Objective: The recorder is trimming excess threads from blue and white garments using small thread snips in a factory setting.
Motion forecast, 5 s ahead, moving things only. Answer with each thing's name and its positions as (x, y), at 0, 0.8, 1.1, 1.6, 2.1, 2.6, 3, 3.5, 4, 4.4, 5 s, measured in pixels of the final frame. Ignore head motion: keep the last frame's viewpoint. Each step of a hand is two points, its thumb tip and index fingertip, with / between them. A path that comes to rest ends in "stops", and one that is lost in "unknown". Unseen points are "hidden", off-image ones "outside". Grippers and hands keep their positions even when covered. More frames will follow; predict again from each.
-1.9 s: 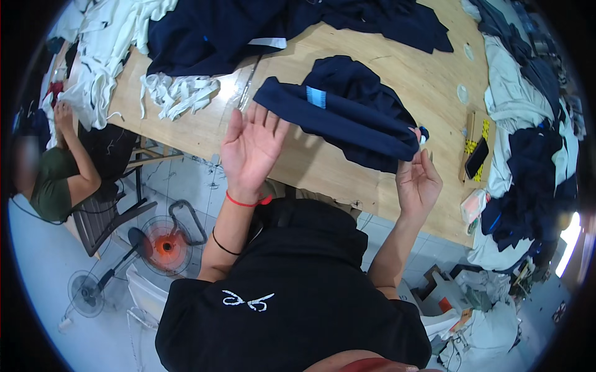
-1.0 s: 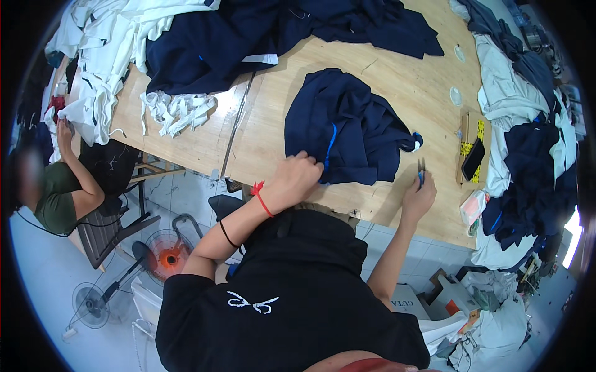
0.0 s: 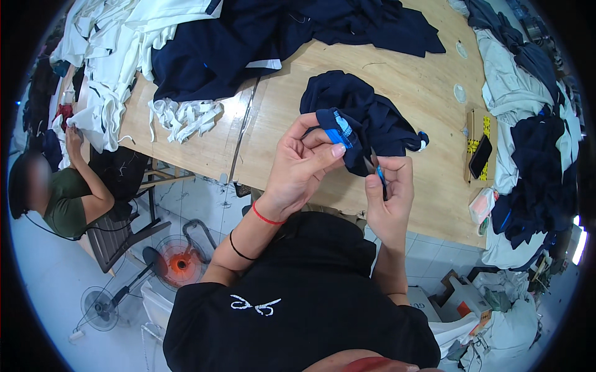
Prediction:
navy shorts with blue trim: (359, 116) (361, 115) (361, 116) (361, 118) (361, 119) (330, 136) (337, 126) (361, 117) (333, 100) (288, 131) (272, 108)
blue thread snips: (377, 171) (370, 176) (369, 176) (364, 168) (373, 167) (426, 158) (441, 180) (444, 174) (446, 169) (445, 172) (444, 177)
left hand: (337, 148)/(331, 117) (338, 157)/(331, 121) (338, 160)/(332, 123) (338, 157)/(332, 121) (329, 141)/(336, 131) (206, 163)/(211, 157) (312, 130)/(300, 93) (311, 103)/(304, 88) (331, 109)/(324, 78) (247, 76)/(221, 53) (255, 120)/(252, 109)
right hand: (364, 173)/(377, 162) (353, 173)/(366, 173) (357, 173)/(366, 174) (360, 171)/(367, 176) (370, 174)/(375, 174) (420, 164)/(421, 165) (432, 187)/(444, 180) (429, 182)/(440, 171) (432, 179)/(443, 170) (420, 130)/(435, 121) (354, 130)/(360, 110)

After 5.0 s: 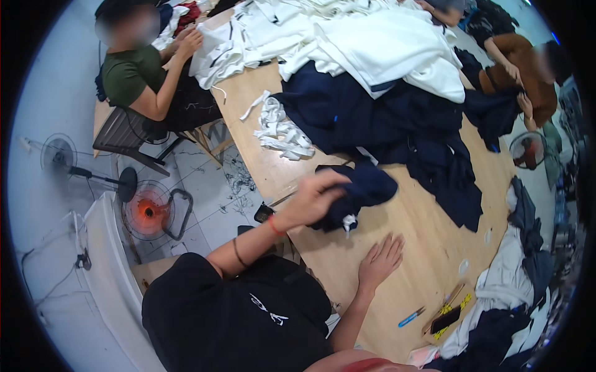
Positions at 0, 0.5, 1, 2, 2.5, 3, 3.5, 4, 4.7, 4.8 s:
navy shorts with blue trim: (356, 193) (317, 198) (305, 175) hidden hidden hidden hidden hidden hidden hidden
navy shorts with white trim: (449, 181) (449, 181) (449, 181) (449, 181) (449, 181) (449, 181) (449, 183) (415, 225) (425, 235) (435, 269)
left hand: (338, 189)/(344, 180) (319, 203)/(310, 161) (287, 179)/(286, 161) unknown
right hand: (378, 245)/(393, 234) (380, 245)/(394, 234) (356, 220)/(376, 208) (282, 223)/(292, 187) (284, 225)/(297, 194) (376, 269)/(396, 263) (448, 210)/(450, 208) (376, 240)/(374, 249) (451, 263)/(456, 251) (468, 291)/(478, 274)

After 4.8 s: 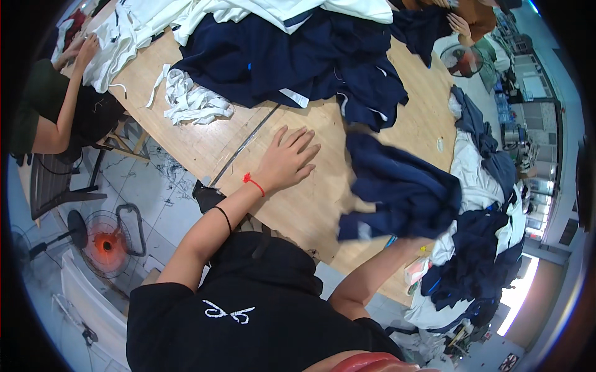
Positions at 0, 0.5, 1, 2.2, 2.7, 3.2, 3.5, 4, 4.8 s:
navy shorts with white trim: (400, 191) (377, 157) (359, 151) (314, 143) (319, 143) (323, 157) (318, 163) (317, 168) (324, 157)
left hand: (314, 166)/(318, 147) (308, 165)/(311, 139) (305, 156)/(309, 141) (258, 136)/(258, 117) (261, 145)/(265, 131) (282, 155)/(284, 150) (259, 145)/(266, 147) (266, 154)/(276, 167) (248, 137)/(284, 139)
right hand: (444, 207)/(447, 187) (393, 200)/(392, 191) (338, 217)/(365, 212) (339, 216)/(365, 212) (305, 184)/(309, 181) (373, 217)/(364, 212) (371, 215)/(362, 213) (385, 226)/(379, 221) (391, 224)/(381, 201)

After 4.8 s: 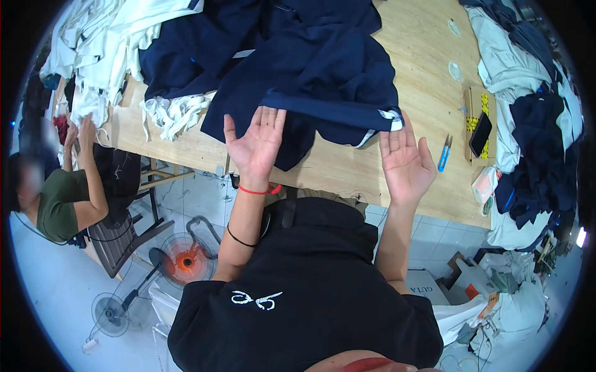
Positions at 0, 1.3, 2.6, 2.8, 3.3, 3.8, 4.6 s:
navy shorts with white trim: (312, 93) (292, 88) (299, 93) (300, 93) (300, 93) (306, 93) (306, 100)
blue thread snips: (444, 153) (440, 153) (365, 162) (365, 163) (373, 163) (393, 193) (410, 164)
left hand: (226, 116)/(268, 96) (304, 118)/(318, 111) (333, 152)/(332, 144) (332, 155)/(332, 143) (331, 150)/(332, 138) (281, 127)/(283, 116) (256, 139)/(256, 125)
right hand: (425, 138)/(404, 113) (435, 159)/(444, 153) (345, 162)/(363, 157) (345, 160)/(362, 158) (353, 157)/(366, 155) (383, 181)/(386, 177) (394, 155)/(403, 155)

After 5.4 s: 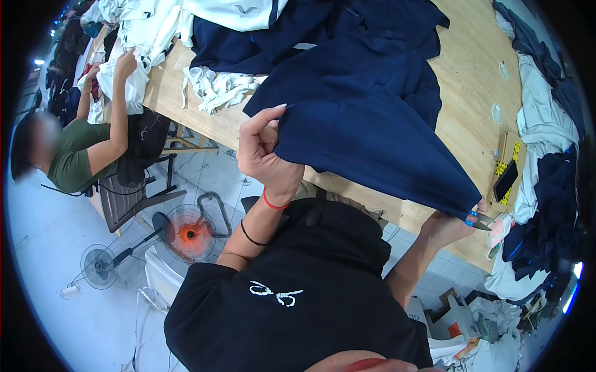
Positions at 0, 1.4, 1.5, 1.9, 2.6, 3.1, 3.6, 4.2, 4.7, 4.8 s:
navy shorts with white trim: (354, 116) (362, 107) (364, 105) (366, 102) (366, 111) (367, 102) (388, 117) (414, 135) stops
blue thread snips: (478, 220) (472, 203) (473, 203) (472, 205) (472, 217) (425, 207) (493, 223) (454, 203) (450, 191) (450, 190)
left hand: (298, 116)/(279, 105) (290, 94)/(298, 111) (289, 92)/(299, 108) (290, 97)/(307, 101) (393, 184)/(405, 165) (391, 146)/(388, 134) (195, 312)/(218, 313) outside unknown
right hand: (472, 199)/(477, 197) (467, 181)/(458, 190) (468, 181)/(459, 190) (465, 182)/(457, 188) (450, 195)/(457, 192) (394, 185)/(419, 174) (492, 201)/(499, 200) (453, 186)/(456, 190) (445, 186)/(449, 192) (446, 185)/(449, 191)

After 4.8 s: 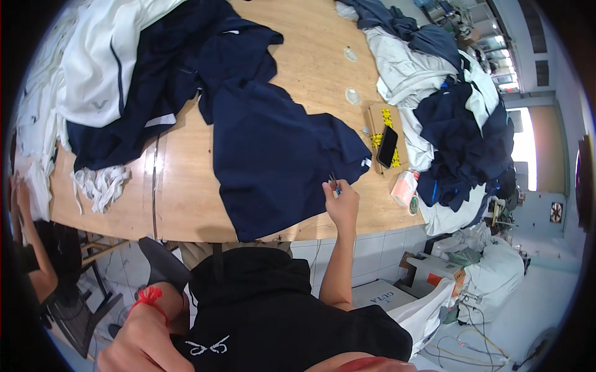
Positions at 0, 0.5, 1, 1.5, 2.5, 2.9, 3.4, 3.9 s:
navy shorts with white trim: (279, 158) (280, 157) (283, 156) (281, 142) (280, 154) (258, 150) stops
blue thread snips: (334, 185) (334, 184) (334, 185) (310, 194) (341, 193) (308, 190) (294, 206) (315, 196)
right hand: (328, 183)/(335, 186) (327, 181)/(333, 184) (328, 182)/(333, 184) (284, 189)/(279, 179) (333, 180)/(331, 191) (295, 181)/(296, 190) (290, 206)/(297, 199) (308, 184)/(308, 183)

